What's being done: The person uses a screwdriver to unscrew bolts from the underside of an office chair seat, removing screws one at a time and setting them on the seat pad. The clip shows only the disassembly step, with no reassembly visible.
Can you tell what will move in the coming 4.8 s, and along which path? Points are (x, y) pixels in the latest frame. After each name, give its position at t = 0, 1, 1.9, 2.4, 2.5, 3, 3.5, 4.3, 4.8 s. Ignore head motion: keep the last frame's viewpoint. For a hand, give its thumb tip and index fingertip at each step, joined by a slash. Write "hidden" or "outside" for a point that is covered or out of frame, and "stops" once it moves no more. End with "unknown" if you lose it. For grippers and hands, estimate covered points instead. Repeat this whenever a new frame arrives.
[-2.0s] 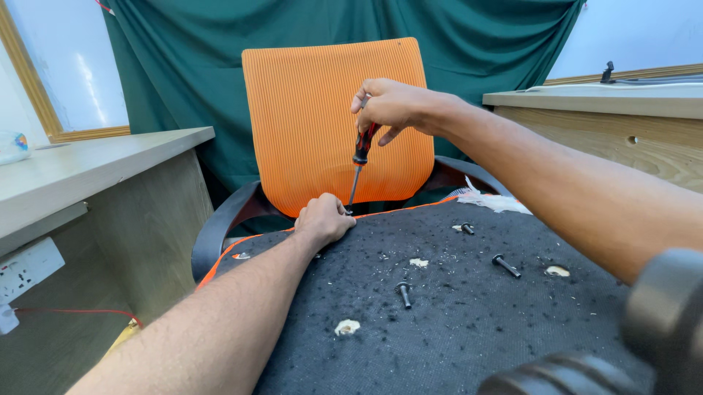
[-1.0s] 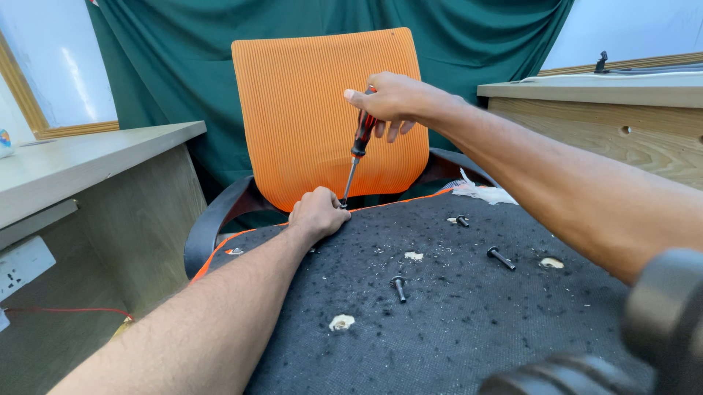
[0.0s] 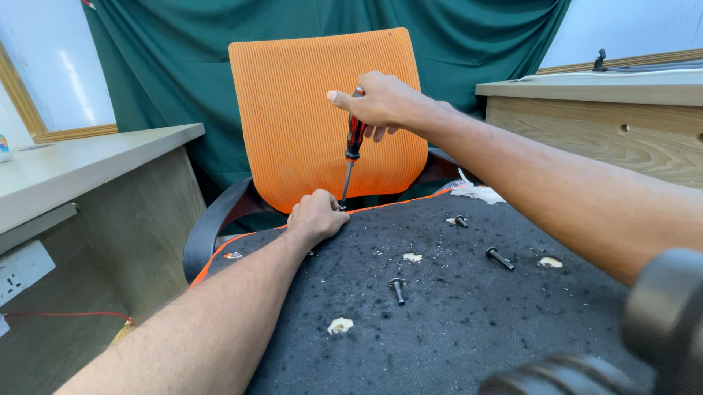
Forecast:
right hand: (337, 101)/(365, 112) (345, 104)/(369, 113) (349, 111)/(356, 119) (367, 117)/(348, 106) (364, 120)/(355, 114) (353, 112)/(346, 105) (350, 116)/(351, 108) stops

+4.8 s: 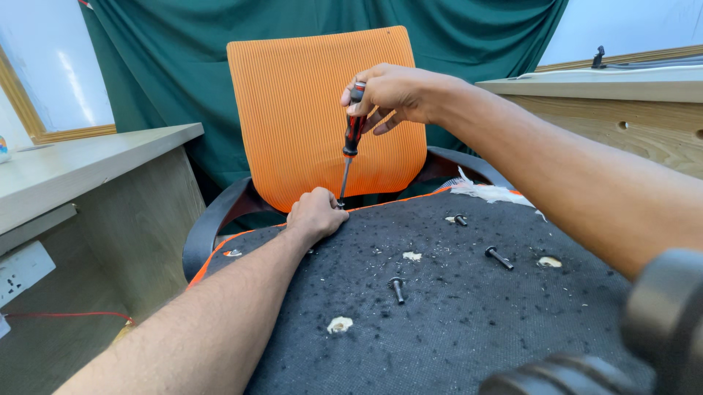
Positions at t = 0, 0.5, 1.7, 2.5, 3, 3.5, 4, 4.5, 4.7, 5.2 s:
right hand: (350, 111)/(352, 108) (351, 102)/(370, 110) (349, 106)/(353, 105) (349, 110)/(367, 105) (346, 111)/(365, 106) (353, 111)/(371, 112) (349, 108)/(369, 120) (345, 112)/(351, 116) (344, 102)/(373, 113) (351, 109)/(366, 105)

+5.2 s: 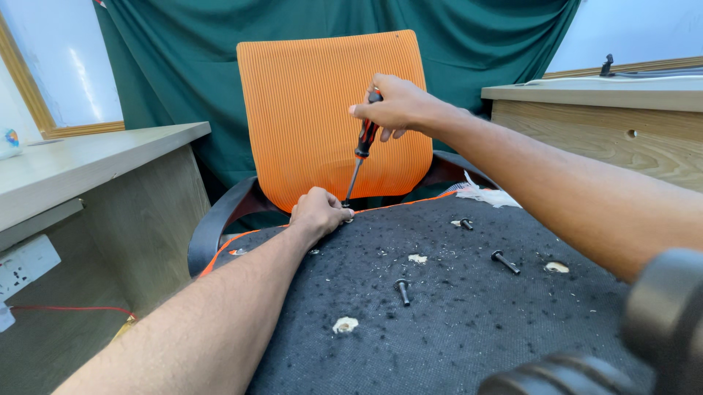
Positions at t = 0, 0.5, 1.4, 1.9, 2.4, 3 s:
red and black screwdriver: (362, 148) (384, 133) (412, 136) (433, 127) (443, 128) (397, 150)
black metal bolt: (346, 205) (347, 211) hidden hidden hidden (353, 225)
left hand: (351, 215)/(340, 219) (355, 205)/(346, 214) (433, 235)/(420, 219) (425, 227)/(420, 224) (385, 196)/(381, 201) (260, 208)/(268, 207)
right hand: (359, 112)/(374, 108) (384, 87)/(388, 84) (399, 79)/(404, 87) (421, 74)/(429, 89) (431, 79)/(439, 83) (381, 96)/(400, 120)

